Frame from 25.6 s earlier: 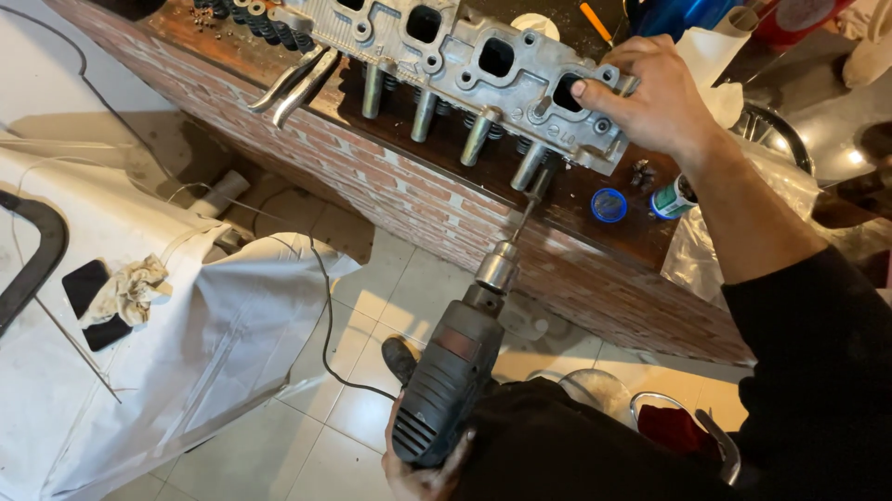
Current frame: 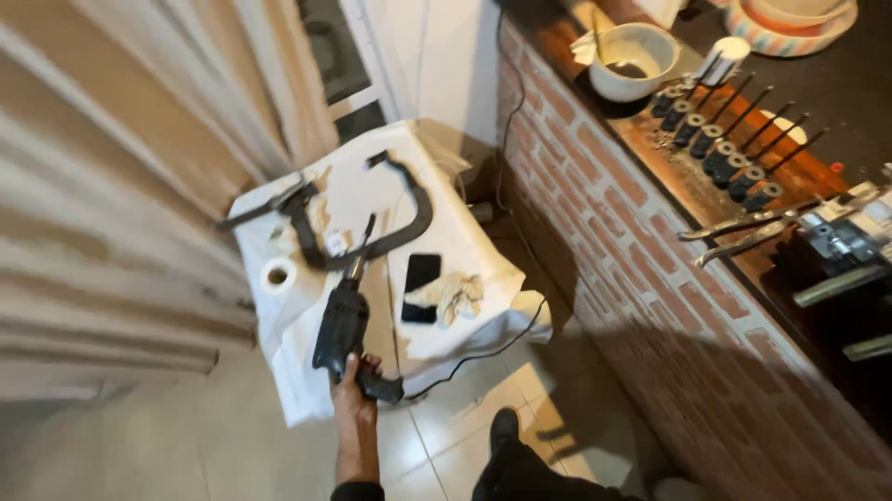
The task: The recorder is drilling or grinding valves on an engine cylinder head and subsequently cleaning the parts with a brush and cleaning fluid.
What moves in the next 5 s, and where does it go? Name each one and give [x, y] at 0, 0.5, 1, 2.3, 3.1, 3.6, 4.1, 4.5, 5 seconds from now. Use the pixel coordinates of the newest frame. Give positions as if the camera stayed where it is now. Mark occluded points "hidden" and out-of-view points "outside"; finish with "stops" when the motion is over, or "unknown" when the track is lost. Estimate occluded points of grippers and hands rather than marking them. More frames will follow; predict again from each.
electric drill: [343, 323] hidden hidden hidden hidden hidden [352, 248] stops
metal engine valve: hidden hidden hidden outside outside outside [705, 14] [643, 60] [641, 68]
yellow-handled brush: [596, 35] [596, 35] [596, 35] [596, 35] [596, 35] [596, 35] [586, 51] [607, 17] [614, 30]

